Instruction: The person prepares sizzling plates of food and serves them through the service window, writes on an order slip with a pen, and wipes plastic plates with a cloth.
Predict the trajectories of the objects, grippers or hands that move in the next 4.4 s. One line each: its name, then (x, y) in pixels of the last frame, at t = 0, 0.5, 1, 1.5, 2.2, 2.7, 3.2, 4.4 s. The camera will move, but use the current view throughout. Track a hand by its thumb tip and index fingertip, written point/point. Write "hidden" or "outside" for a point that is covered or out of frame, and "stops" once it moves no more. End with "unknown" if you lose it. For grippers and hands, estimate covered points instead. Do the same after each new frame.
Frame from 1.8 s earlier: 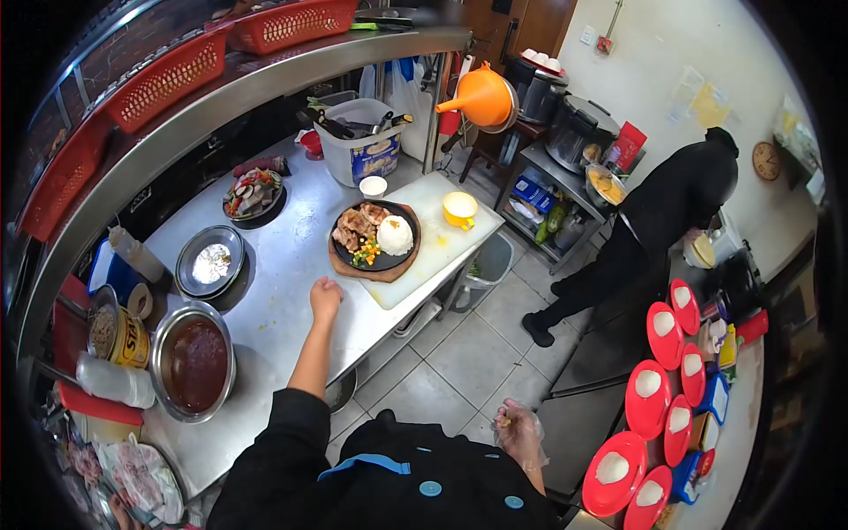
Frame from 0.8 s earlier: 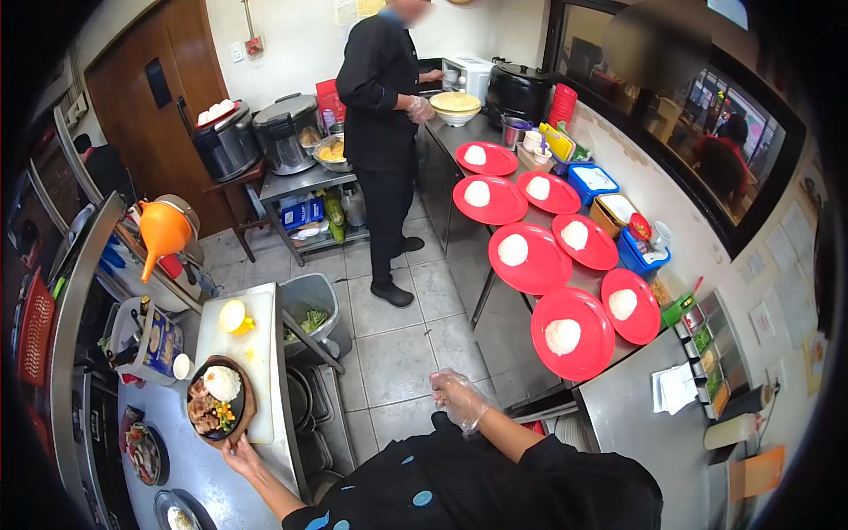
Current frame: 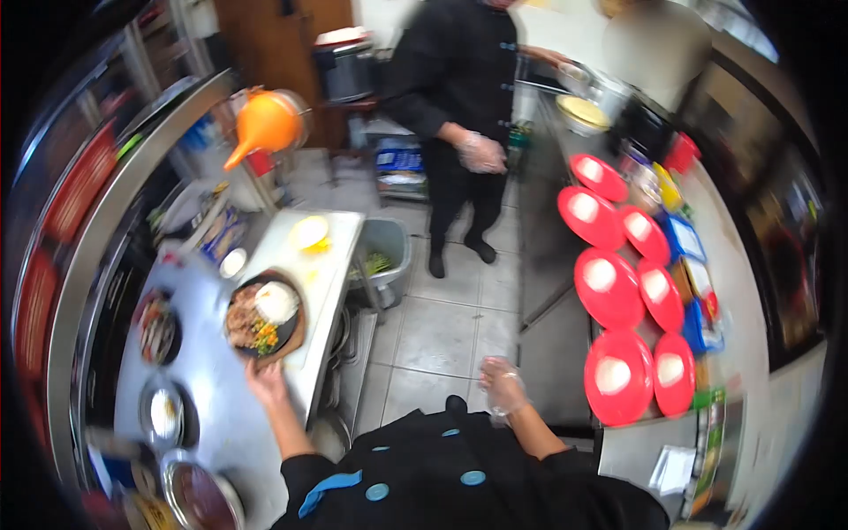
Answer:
left hand: (249, 358)/(252, 347) (241, 366)/(245, 351) (247, 361)/(245, 350) (256, 371)/(246, 358) (264, 374)/(256, 366) (262, 374)/(254, 369) (263, 374)/(254, 369) outside
right hand: (488, 360)/(488, 357) (456, 364)/(456, 364) (451, 367)/(449, 368) (448, 369)/(447, 370) (440, 371)/(440, 373) (440, 373)/(440, 373) (442, 373)/(440, 374) (432, 369)/(432, 371)

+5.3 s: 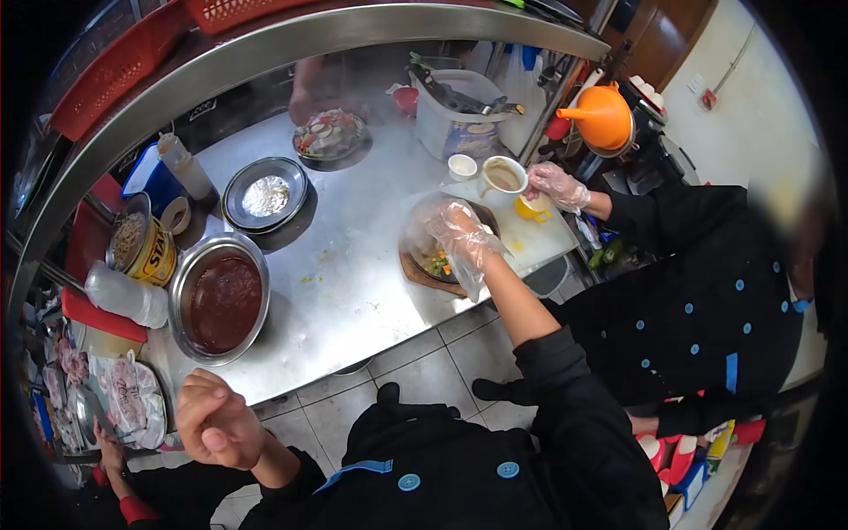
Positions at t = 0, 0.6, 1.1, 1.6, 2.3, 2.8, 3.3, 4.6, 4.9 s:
sizzling plate of meat and rice on wooden base: (444, 244) (444, 244) (451, 244) (482, 262) outside hidden hidden hidden hidden
left hand: (212, 435)/(216, 389) (287, 300)/(292, 286) (410, 269)/(399, 260) (450, 298)/(444, 284) (689, 470)/(701, 465) unknown
right hand: (434, 217)/(435, 213) (464, 193)/(463, 185) (484, 282)/(485, 283) (510, 311)/(513, 304) outside unknown

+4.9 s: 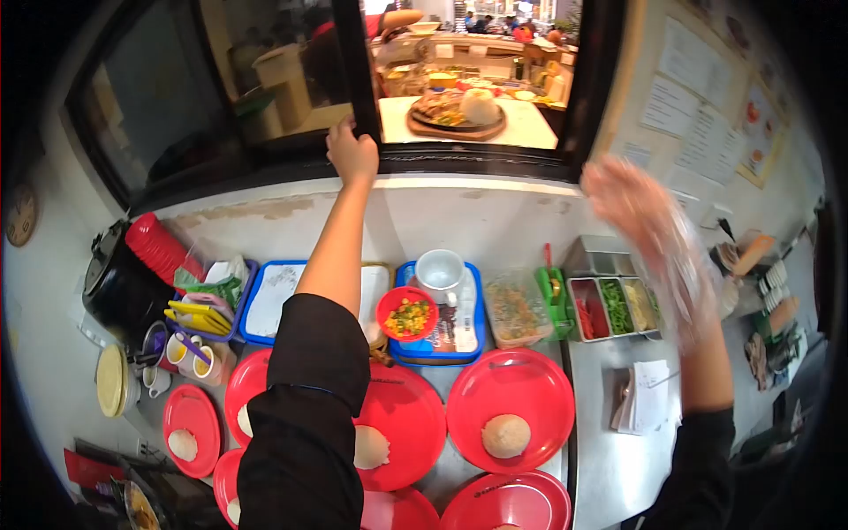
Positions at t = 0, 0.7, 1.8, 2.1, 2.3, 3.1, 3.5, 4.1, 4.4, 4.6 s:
black-framed sliding window pane: (272, 73) (402, 25) stops
spike with stack of order slips: (643, 396) (643, 396) (645, 395) (653, 427) (649, 487) (522, 284) (520, 295) stops
brown cloth: (758, 358) (758, 358) (758, 358) (758, 358) (755, 356) (714, 387) (710, 388) (718, 382) stops
left hand: (362, 133)/(352, 113) (639, 187)/(632, 152) (660, 382)/(654, 376) (667, 417)/(661, 418) (664, 479)/(655, 484) (516, 284)/(508, 285) (523, 341)/(503, 339) (579, 369)/(567, 351) (680, 378)/(671, 360) (710, 395)/(708, 375)
right hand: (628, 184)/(609, 160) outside (716, 490)/(718, 485) (763, 377)/(773, 367) (767, 343)/(769, 343) (741, 368)/(740, 365) (728, 384)/(729, 376) (773, 326)/(775, 315) unknown

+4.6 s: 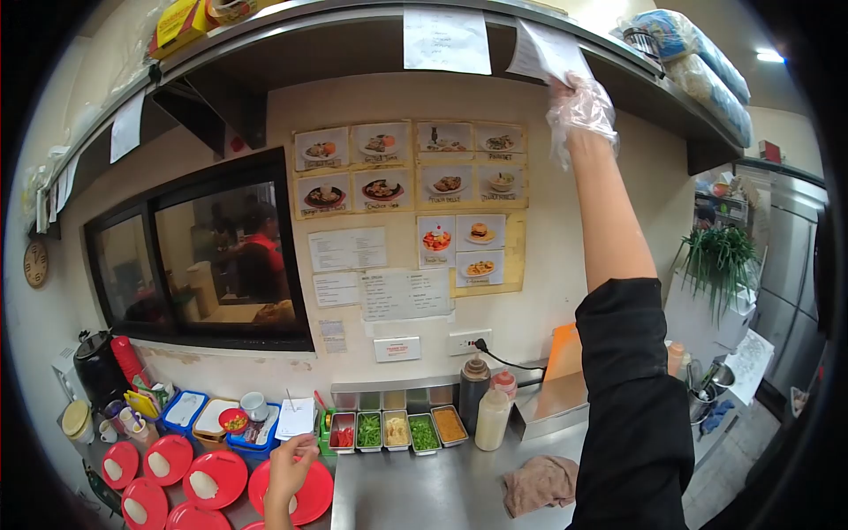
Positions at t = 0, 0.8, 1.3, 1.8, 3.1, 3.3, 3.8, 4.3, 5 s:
handwritten order slip: (549, 53) (343, 490) (335, 519) (365, 495) (364, 494) (362, 491) (362, 492) (364, 492) (280, 392)
red pen: (319, 400) (319, 400) (325, 397) (381, 484) (385, 483) (372, 494) (384, 495) (387, 487) (386, 463)
left hand: (315, 450)/(310, 436) (320, 501)/(318, 491) (330, 515)/(335, 512) (367, 512)/(354, 492) (371, 513)/(355, 493) (371, 514)/(355, 494) (373, 515)/(358, 494) (374, 517)/(361, 496) (273, 389)/(269, 375)
right hand: (579, 64)/(569, 65) (352, 477)/(352, 472) (319, 402)/(323, 398) (375, 486)/(375, 484) (386, 489)/(388, 487) (375, 505)/(372, 500) (388, 507)/(389, 503) (396, 498)/(395, 494) (401, 477)/(403, 475)

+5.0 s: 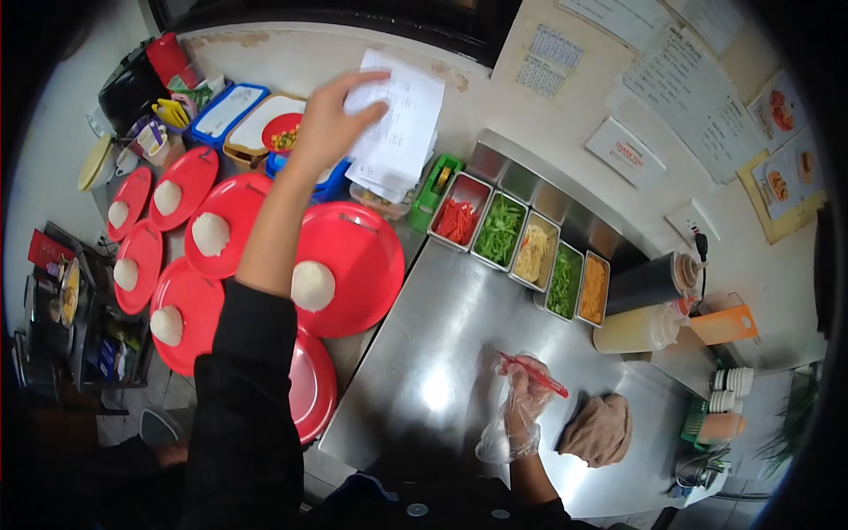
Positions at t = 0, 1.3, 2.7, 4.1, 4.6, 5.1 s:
brown cloth: (596, 429) (617, 442) outside outside outside outside
handwritten order slip: (398, 117) (410, 173) stops
red pen: (535, 375) (472, 164) stops
red oval plastic plate: hidden hidden hidden (605, 492) (609, 502) outside
left hand: (383, 105)/(387, 74) (570, 417)/(596, 392) (591, 479)/(580, 475) (603, 488)/(605, 484) (601, 503)/(600, 505) outside/(598, 527)
right hand: (515, 362)/(519, 357) (612, 453)/(628, 437) outside outside outside outside

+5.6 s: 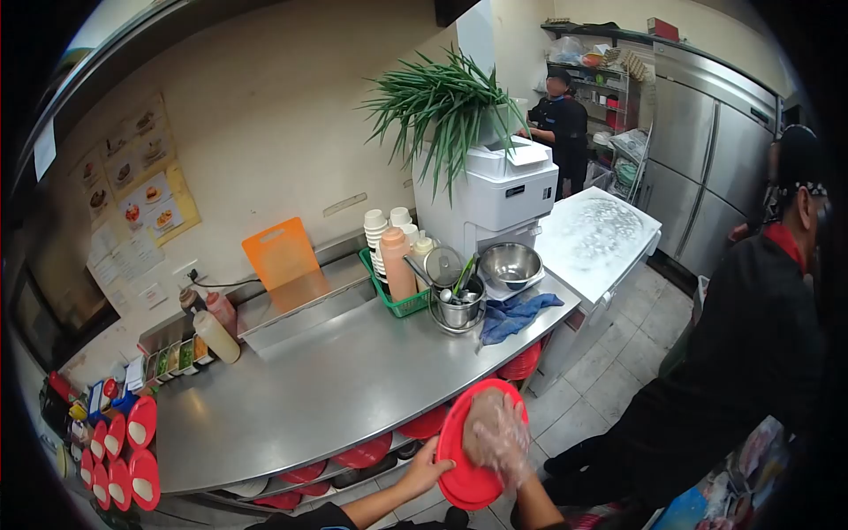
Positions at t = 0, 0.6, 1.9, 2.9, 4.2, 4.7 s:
brown cloth: (486, 424) (340, 402) (248, 381) (192, 378) (224, 414) (266, 406)
red oval plastic plate: (482, 435) (292, 421) (271, 387) (153, 309) (188, 393) (173, 406)
red oval plastic plate: (473, 470) (283, 433) (245, 419) stops
left hand: (455, 460)/(453, 434) (263, 436)/(257, 427) (230, 382)/(237, 380) (145, 356)/(149, 351) (173, 412)/(168, 411) (180, 426)/(167, 429)
right hand: (476, 427)/(496, 399) (329, 392)/(332, 373) (246, 363)/(255, 342) (181, 344)/(191, 332) (201, 384)/(211, 375) (250, 384)/(263, 371)

